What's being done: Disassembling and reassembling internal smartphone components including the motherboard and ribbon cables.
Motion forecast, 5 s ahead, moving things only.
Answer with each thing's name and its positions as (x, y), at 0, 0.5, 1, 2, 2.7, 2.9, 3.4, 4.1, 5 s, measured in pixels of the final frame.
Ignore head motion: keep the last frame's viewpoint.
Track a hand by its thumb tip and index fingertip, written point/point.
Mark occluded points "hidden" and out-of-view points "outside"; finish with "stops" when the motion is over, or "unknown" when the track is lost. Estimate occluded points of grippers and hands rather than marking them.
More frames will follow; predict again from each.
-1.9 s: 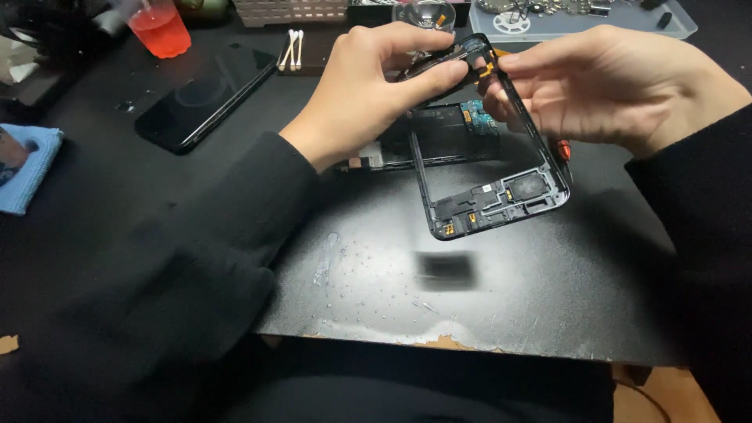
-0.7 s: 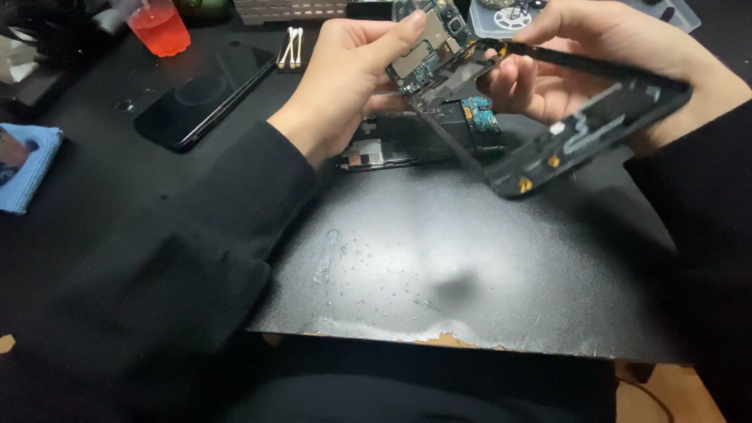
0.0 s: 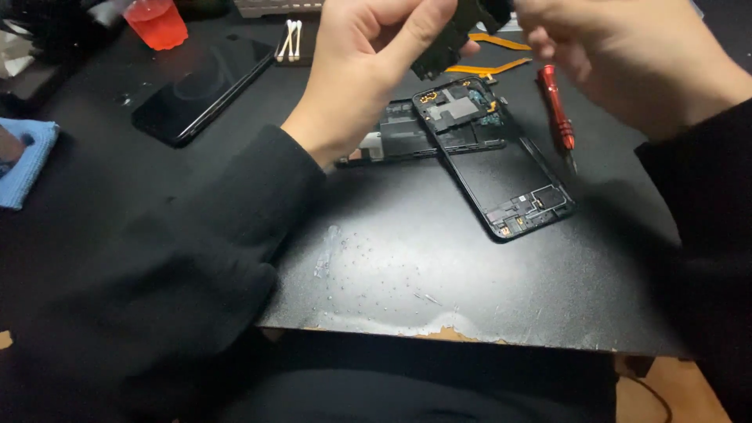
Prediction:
phone motherboard: (456, 29) (494, 31) (431, 20) (494, 55) (459, 35) (449, 31) (435, 22) (440, 18) (445, 23)
short orange and silver flex cable: hidden hidden hidden (515, 20) outside outside (476, 19) (453, 46) (455, 59)
left hand: (453, 1)/(445, 44) (472, 14)/(482, 43) outside (496, 84)/(505, 33) (456, 29)/(427, 38) (455, 38)/(414, 2) (415, 14)/(410, 17) (432, 3)/(406, 18) (442, 9)/(402, 17)
right hand: (512, 15)/(536, 12) outside outside outside outside outside outside (475, 31)/(464, 43) (473, 36)/(469, 51)

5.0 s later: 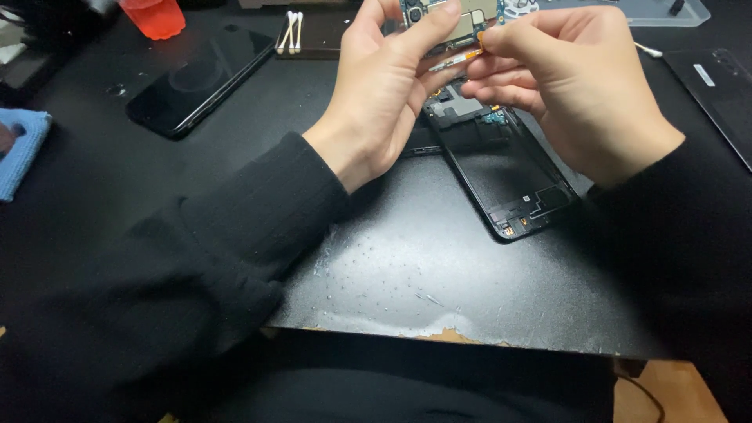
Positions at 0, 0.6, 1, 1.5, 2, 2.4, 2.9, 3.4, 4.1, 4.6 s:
phone motherboard: (452, 20) (456, 21) (455, 16) (455, 15) (451, 16) (448, 21) (468, 31) (338, 1) (382, 15) (414, 14)
short orange and silver flex cable: (462, 58) (461, 60) (461, 59) (463, 55) (456, 57) (467, 50) (463, 72) (357, 9) (400, 32) (430, 39)
tiny black module with orange connector: (496, 75) (496, 75) (496, 75) (496, 75) (496, 75) (496, 75) (496, 75) (496, 75) (493, 75) (496, 27)
left hand: (451, 5)/(408, 13) (454, 7)/(426, 4) (453, 5)/(419, 13) (455, 3)/outside (452, 5)/outside (451, 0)/(423, 5) (463, 22)/(432, 31) outside outside outside
right hand: (482, 34)/(477, 49) (479, 32)/(478, 53) (480, 27)/(481, 49) (485, 22)/(481, 43) (479, 26)/(475, 45) (492, 19)/(479, 36) (485, 46)/(493, 47) outside (494, 80)/(492, 72) (504, 21)/(505, 16)

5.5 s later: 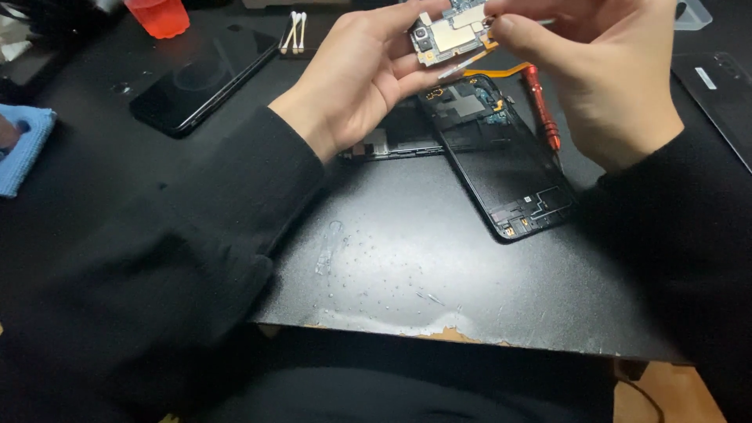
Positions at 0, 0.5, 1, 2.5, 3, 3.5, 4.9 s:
phone motherboard: (454, 32) (466, 23) (474, 18) (496, 16) (491, 16) (485, 27) (440, 10)
short orange and silver flex cable: (470, 61) (484, 51) (487, 51) (505, 52) (496, 55) (488, 66) (453, 45)
tiny black module with orange connector: (490, 19) (507, 7) outside hidden hidden hidden (555, 68)
left hand: (431, 3)/(450, 7) (432, 34)/(436, 18) (437, 35)/outside (466, 29)/outside (462, 29)/outside (458, 29)/outside (416, 13)/outside

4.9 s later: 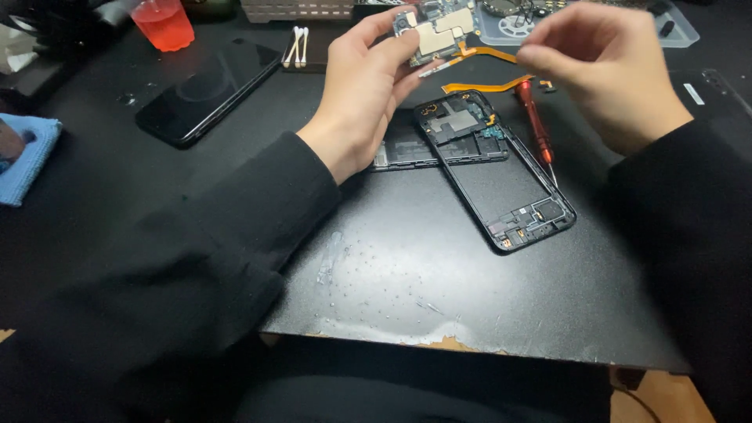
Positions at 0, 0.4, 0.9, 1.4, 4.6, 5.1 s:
phone motherboard: (438, 29) (475, 36) (476, 37) (476, 39) (406, 48) (426, 53)
short orange and silver flex cable: (450, 62) (477, 71) (479, 74) (479, 75) (405, 75) (427, 93)
left hand: (415, 32)/(421, 7) (436, 39)/(454, 6) (434, 53)/(456, 11) (438, 54)/(461, 19) outside/(462, 5) outside/(479, 13)
right hand: (516, 59)/(527, 51) (536, 25)/(547, 6) (538, 6)/(554, 23) (534, 8)/(550, 23) (545, 11)/(571, 17) (534, 11)/(549, 22)

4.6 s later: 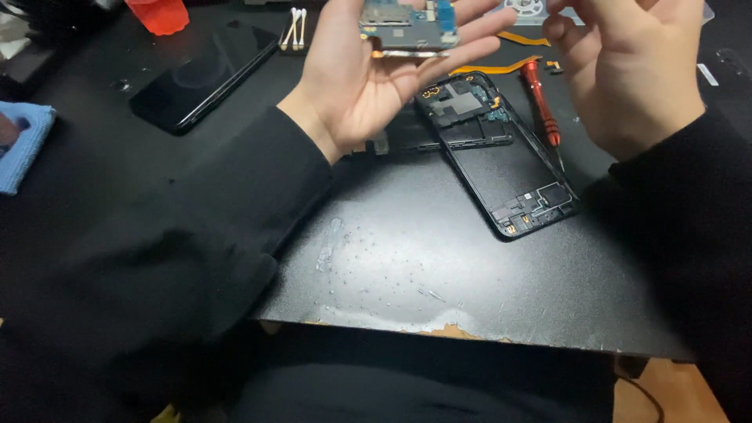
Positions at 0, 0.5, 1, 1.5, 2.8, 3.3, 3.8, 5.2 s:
black phone midframe: (498, 155) (498, 155) (498, 155) (498, 155) (493, 113) (525, 78) (561, 38) hidden
phone motherboard: (408, 24) (429, 27) (434, 29) (435, 30) hidden (442, 117) (444, 123) (376, 30)
short orange and silver flex cable: (407, 53) (430, 71) (432, 69) (431, 69) hidden hidden hidden (379, 47)
opened phone body with battery: (421, 128) (421, 128) (421, 128) (421, 128) (421, 128) (430, 128) (430, 128) (433, 158)
left hand: outside outside outside outside (426, 4)/(370, 40) (465, 132)/(431, 108) (467, 150)/(469, 77) outside/(385, 17)
right hand: outside outside outside/(572, 8) outside/(568, 11) (532, 59)/(544, 96) unknown

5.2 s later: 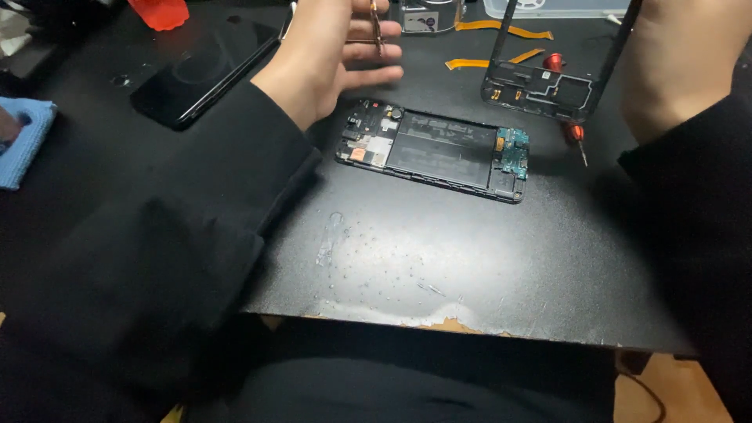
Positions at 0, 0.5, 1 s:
phone motherboard: (376, 20) (405, 56) (428, 77)
short orange and silver flex cable: (380, 38) (403, 68) (426, 96)
left hand: outside/(385, 8) (430, 41)/(378, 44) outside

